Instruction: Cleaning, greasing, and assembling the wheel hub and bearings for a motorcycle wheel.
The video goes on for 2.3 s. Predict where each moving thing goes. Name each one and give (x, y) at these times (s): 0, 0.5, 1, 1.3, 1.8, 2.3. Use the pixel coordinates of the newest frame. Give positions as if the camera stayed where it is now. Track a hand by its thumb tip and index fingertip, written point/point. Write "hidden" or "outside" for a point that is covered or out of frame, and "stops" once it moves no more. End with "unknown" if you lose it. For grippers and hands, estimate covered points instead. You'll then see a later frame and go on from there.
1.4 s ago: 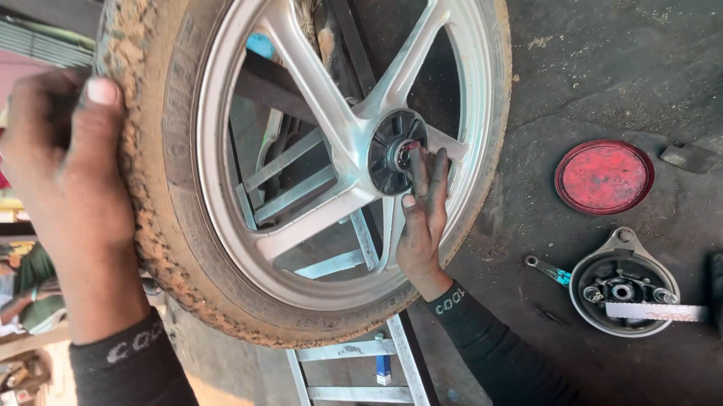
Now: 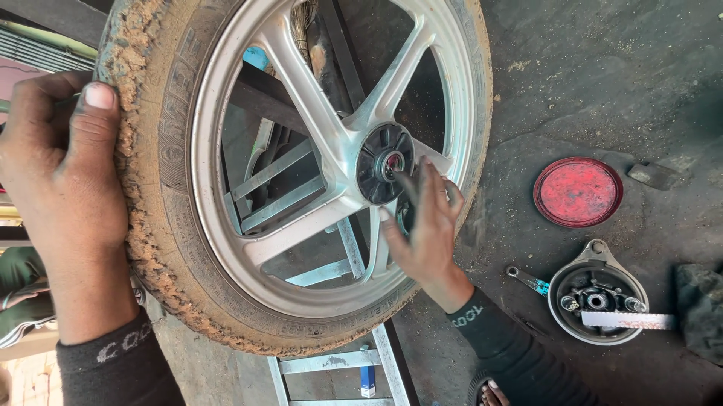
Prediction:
left hand: (99, 99)/(87, 94) (106, 104)/(102, 96) (99, 105)/(101, 98) (110, 103)/(111, 96) (107, 109)/(108, 97) (111, 101)/(106, 89)

